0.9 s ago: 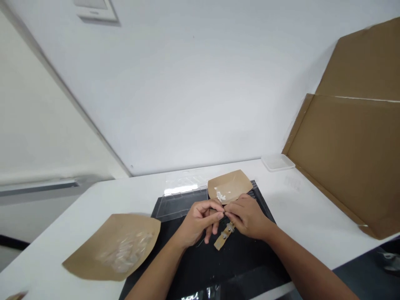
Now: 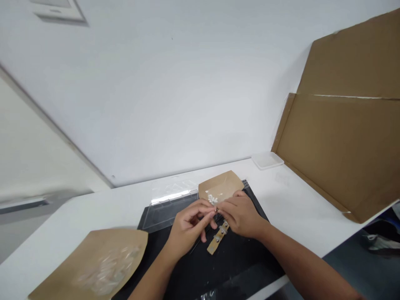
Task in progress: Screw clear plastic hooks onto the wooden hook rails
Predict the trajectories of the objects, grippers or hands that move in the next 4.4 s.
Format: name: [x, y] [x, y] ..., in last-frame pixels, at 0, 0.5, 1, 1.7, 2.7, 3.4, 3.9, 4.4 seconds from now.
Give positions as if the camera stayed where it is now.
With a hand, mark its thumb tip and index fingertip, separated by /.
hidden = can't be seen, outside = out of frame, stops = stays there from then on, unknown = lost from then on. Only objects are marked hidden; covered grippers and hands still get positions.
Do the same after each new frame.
left hand: [213, 214]/[217, 212] [213, 215]/[214, 217] [214, 212]/[213, 213] [211, 220]/[209, 222] [208, 205]/[210, 205] [213, 210]/[214, 211] [212, 207]/[212, 208] [213, 208]/[213, 208]
right hand: [219, 210]/[220, 214] [220, 214]/[221, 218] [217, 211]/[220, 214] [211, 224]/[213, 211] [211, 251]/[214, 244] [211, 257]/[213, 249] [217, 255]/[212, 248] [217, 250]/[215, 251]

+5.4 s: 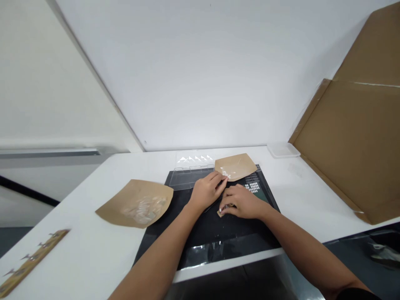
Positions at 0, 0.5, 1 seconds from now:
right hand: [221, 213]/[221, 212] [220, 214]/[221, 213] [226, 218]/[221, 203]

